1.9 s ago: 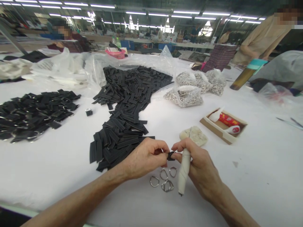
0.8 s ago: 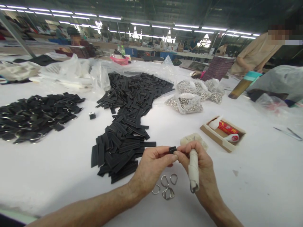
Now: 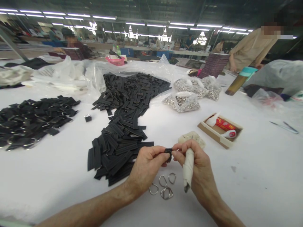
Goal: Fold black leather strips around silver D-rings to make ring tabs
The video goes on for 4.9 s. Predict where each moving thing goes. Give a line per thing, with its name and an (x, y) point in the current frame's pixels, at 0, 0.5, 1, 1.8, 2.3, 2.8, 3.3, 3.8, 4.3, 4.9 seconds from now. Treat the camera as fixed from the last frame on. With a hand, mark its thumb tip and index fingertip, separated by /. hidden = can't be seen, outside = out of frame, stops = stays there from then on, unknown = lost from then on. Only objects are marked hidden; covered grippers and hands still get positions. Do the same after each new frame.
black leather tab with silver D-ring: (168, 154) (169, 155) (167, 159) (170, 152) (167, 155) (167, 156) (170, 157) (172, 160) (173, 159) (174, 160)
awl with white wrapped handle: (188, 168) (185, 170) (186, 170) (185, 169) (208, 164) (254, 142) (237, 138) (224, 138) (243, 140) (221, 146)
left hand: (170, 154)/(174, 160) (173, 156)/(175, 163) (170, 154)/(173, 162) (174, 157)/(180, 155) (171, 153)/(174, 158) (171, 154)/(173, 159) (173, 157)/(174, 161) (178, 159)/(178, 165) (176, 159)/(178, 164) (178, 163)/(182, 166)
right hand: (175, 150)/(181, 154) (175, 152)/(180, 158) (174, 152)/(182, 159) (176, 151)/(181, 156) (183, 149)/(191, 154) (220, 131)/(219, 144) (210, 134)/(213, 146) (203, 137)/(206, 147) (210, 135)/(214, 144) (192, 146)/(198, 154)

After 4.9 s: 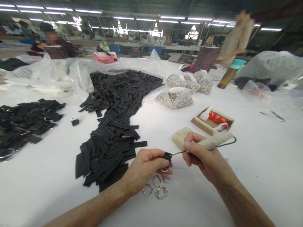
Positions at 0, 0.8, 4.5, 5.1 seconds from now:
black leather tab with silver D-ring: (167, 160) (166, 165) (162, 153) (148, 148)
awl with white wrapped handle: (212, 142) (223, 140) (174, 170) (175, 186)
left hand: (171, 162)/(175, 165) (172, 166)/(173, 172) (161, 153)/(164, 155) (154, 145)/(155, 145)
right hand: (183, 143)/(190, 151) (191, 139)/(197, 147) (170, 151)/(168, 161) (163, 171)/(171, 165)

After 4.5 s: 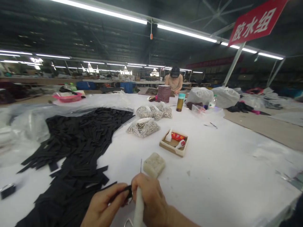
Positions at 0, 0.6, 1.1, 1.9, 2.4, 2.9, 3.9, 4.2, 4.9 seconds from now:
black leather tab with silver D-ring: (128, 192) (113, 191) outside (120, 194) (138, 182) (135, 185) (133, 192) (134, 193) (133, 195)
awl with white wrapped handle: (139, 205) (139, 223) (147, 212) (158, 195) (157, 184) (155, 187) (155, 190) (155, 191) (171, 172)
left hand: (129, 192)/(134, 194) (118, 186)/(121, 186) outside (119, 198)/(124, 193) (139, 184)/(143, 182) (140, 188)/(144, 181) (137, 189)/(141, 191) (138, 191)/(143, 191) (137, 189)/(141, 197)
right hand: (134, 187)/(134, 199) (127, 211)/(137, 201) unknown

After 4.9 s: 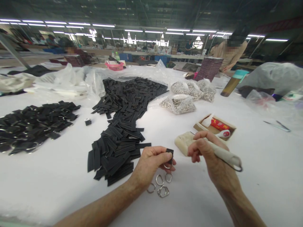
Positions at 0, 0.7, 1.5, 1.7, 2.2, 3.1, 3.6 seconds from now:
black leather tab with silver D-ring: (169, 157) (170, 159) (171, 159) (172, 159) (176, 162) (177, 168) (175, 169)
awl with white wrapped handle: (222, 154) (219, 139) (228, 139) (239, 139) (221, 145) (211, 146) (225, 142)
left hand: (174, 154)/(176, 161) (174, 156)/(174, 164) (176, 157)/(177, 164) (177, 159)/(179, 166) (180, 165)/(183, 170) (182, 169)/(182, 178) (180, 169)/(179, 177)
right hand: (195, 140)/(194, 141) (202, 135)/(208, 146) (206, 134)/(210, 144) (212, 134)/(218, 143) (198, 142)/(205, 151) (190, 147)/(197, 155) (202, 140)/(210, 150)

